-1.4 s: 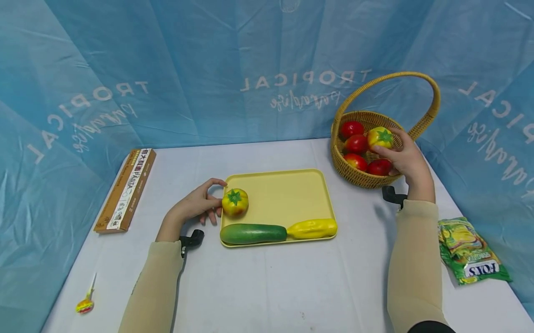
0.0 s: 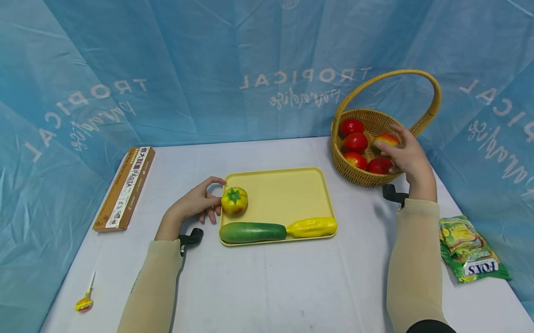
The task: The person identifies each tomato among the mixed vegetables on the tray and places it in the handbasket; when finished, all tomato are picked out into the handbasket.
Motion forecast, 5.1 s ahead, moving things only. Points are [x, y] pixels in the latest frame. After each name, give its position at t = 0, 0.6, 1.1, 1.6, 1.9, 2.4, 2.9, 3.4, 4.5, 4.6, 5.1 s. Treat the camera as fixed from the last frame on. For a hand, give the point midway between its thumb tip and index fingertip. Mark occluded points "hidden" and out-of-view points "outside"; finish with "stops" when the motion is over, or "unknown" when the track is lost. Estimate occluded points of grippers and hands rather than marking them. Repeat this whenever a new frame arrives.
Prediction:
red and yellow tomato: [234, 201] [234, 201] [234, 201] [234, 201] [234, 201] [234, 201] [234, 201] [235, 200] [234, 196] [236, 193] [274, 165]
right hand: [376, 133] [334, 130] [268, 155] [243, 173] [237, 181] [233, 190] [230, 193] [229, 195] [229, 193] [231, 190] [270, 163]

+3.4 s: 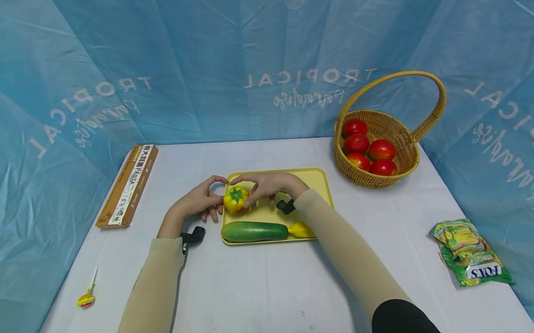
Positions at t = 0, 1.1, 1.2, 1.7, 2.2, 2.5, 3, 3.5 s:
red and yellow tomato: [237, 199] [237, 195] [239, 192] [277, 165] [338, 143] [363, 136] [379, 134] [382, 139]
right hand: [231, 194] [232, 192] [234, 189] [273, 163] [334, 141] [361, 134] [376, 130] [379, 135]

